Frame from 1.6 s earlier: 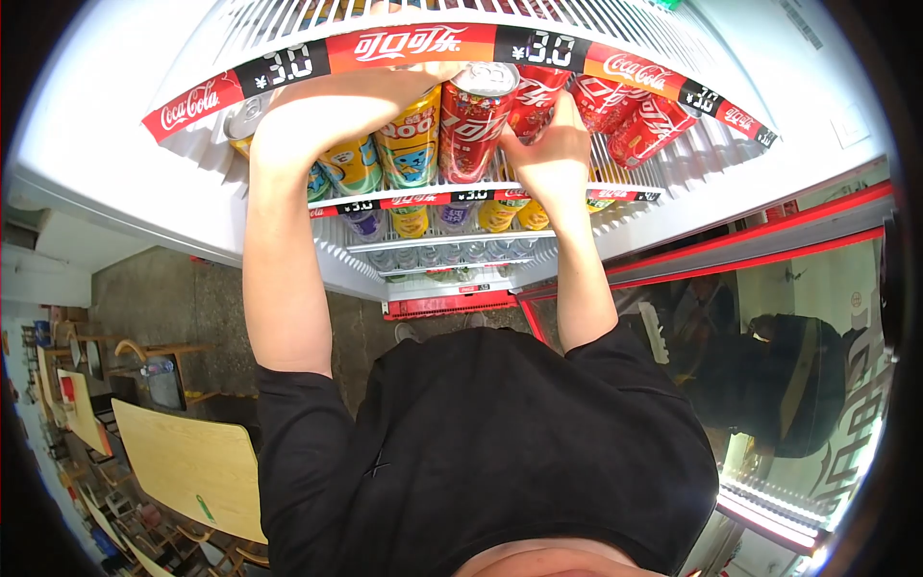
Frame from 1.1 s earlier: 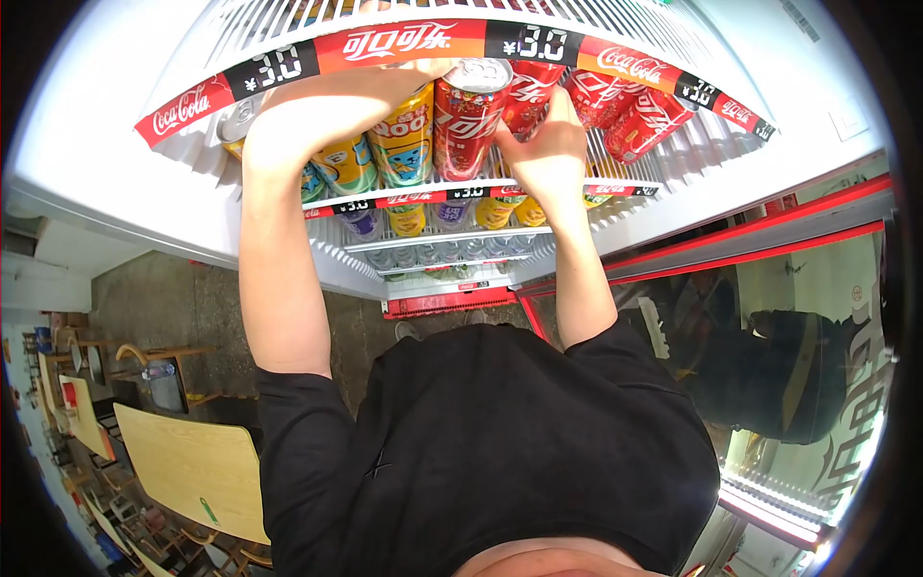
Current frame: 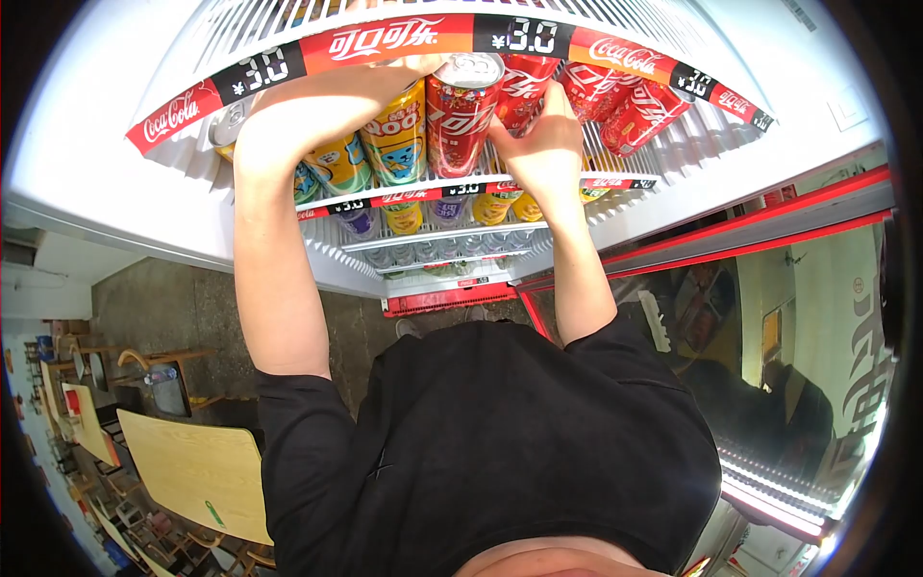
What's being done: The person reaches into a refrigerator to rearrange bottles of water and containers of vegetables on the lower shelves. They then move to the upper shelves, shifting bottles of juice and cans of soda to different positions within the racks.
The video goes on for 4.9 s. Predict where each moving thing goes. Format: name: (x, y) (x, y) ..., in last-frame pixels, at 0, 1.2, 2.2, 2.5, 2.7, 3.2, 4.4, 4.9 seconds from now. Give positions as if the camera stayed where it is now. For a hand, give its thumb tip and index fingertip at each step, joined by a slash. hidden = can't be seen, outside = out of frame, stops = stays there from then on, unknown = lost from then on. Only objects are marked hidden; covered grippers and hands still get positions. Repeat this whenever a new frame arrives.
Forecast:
red Coca-Cola can: (460, 115) (460, 115) (461, 112) (481, 106) (490, 102) (527, 106) (565, 111) (564, 105)
left hand: (407, 82)/(407, 42) (416, 79)/(411, 38) (413, 89)/(403, 48) (416, 86)/(406, 45) (417, 83)/(407, 43) (418, 90)/(405, 46) (455, 48)/(439, 6) (479, 41)/(440, 4)
right hand: (485, 116)/(530, 87) (498, 131)/(487, 108) (448, 169)/(481, 120) (454, 162)/(492, 127) (459, 151)/(501, 126) (491, 150)/(542, 125) (572, 133)/(572, 151) (569, 135)/(572, 152)

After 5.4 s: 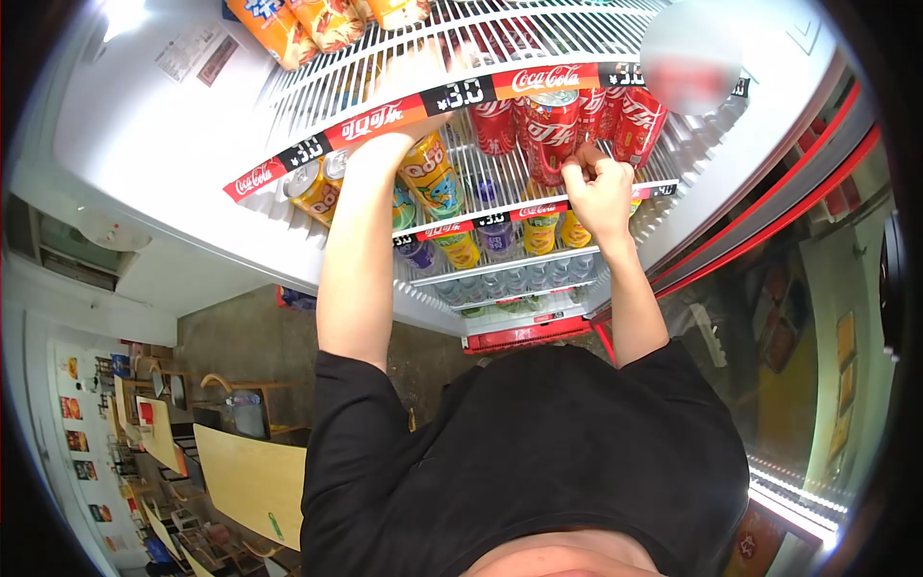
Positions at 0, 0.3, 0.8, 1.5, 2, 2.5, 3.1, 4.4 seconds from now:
yellow Qoo can: (428, 172) (428, 172) (428, 172) (428, 172) (450, 154) (497, 142) (506, 139) (506, 139)
left hand: (462, 77)/(442, 54) (386, 110)/(374, 82) (374, 132)/(364, 95) (337, 105)/(331, 89) (348, 107)/(334, 93) (377, 125)/(365, 109) (367, 124)/(361, 101) (385, 112)/(369, 89)
right hand: (570, 158)/(577, 171) (570, 157)/(578, 172) (572, 163)/(582, 180) (447, 200)/(469, 158) (444, 192)/(474, 134) (482, 181)/(517, 132) (461, 211)/(469, 191) (453, 212)/(464, 207)

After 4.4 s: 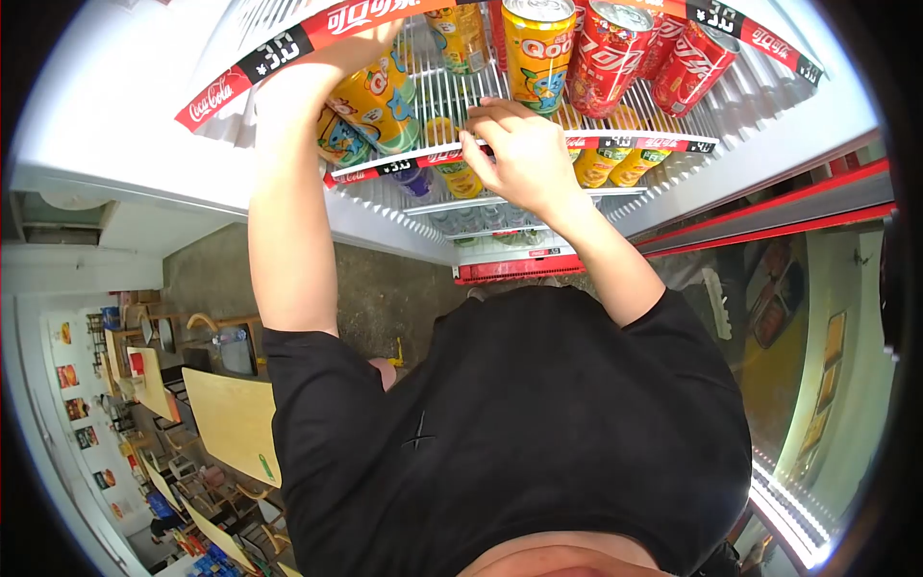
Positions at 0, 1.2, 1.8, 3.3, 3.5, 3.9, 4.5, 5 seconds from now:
yellow Qoo can: (376, 104) (396, 76) (426, 60) (371, 81) stops
yellow Qoo can: (339, 137) (339, 137) (339, 137) (339, 137) (314, 119) (329, 111) (316, 112) (331, 110)
left hand: (387, 14)/outside (315, 44)/(306, 11) (338, 56)/(348, 21) (374, 169)/(287, 151) (379, 183)/(305, 161) (386, 169)/(315, 142) (352, 120)/(319, 81) (326, 92)/(300, 62)
right hand: (464, 136)/(479, 130) (396, 123)/(436, 44) (412, 131)/(404, 97) (425, 127)/(442, 101) (426, 127)/(442, 108) (424, 127)/(426, 116) stops

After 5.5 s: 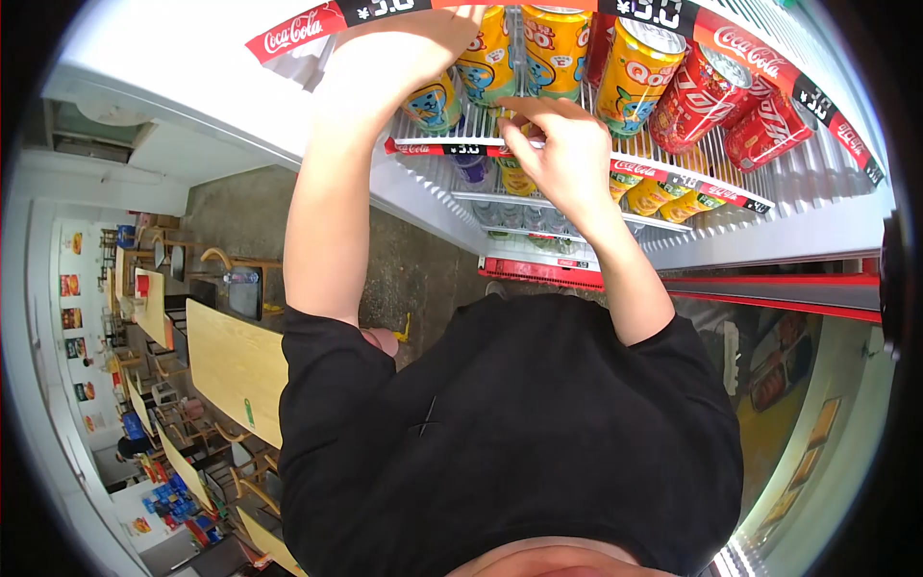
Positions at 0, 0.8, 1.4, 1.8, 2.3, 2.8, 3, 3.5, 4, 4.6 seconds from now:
yellow Qoo can: (486, 58) (475, 68) (464, 83) stops
yellow Qoo can: (555, 53) (555, 53) (555, 53) (557, 63) (529, 54) (493, 55) hidden hidden hidden (500, 54)
left hand: (442, 41)/(430, 25) (448, 17)/outside (458, 9)/outside outside outside outside outside outside outside outside
right hand: (510, 122)/(507, 103) (517, 120)/(522, 114) (514, 120)/(521, 117) (516, 120)/(522, 112) (515, 120)/(521, 113) (513, 120)/(521, 116) (511, 121)/(521, 118) (512, 120)/(519, 118) (513, 116)/(521, 112) (557, 137)/(566, 139)

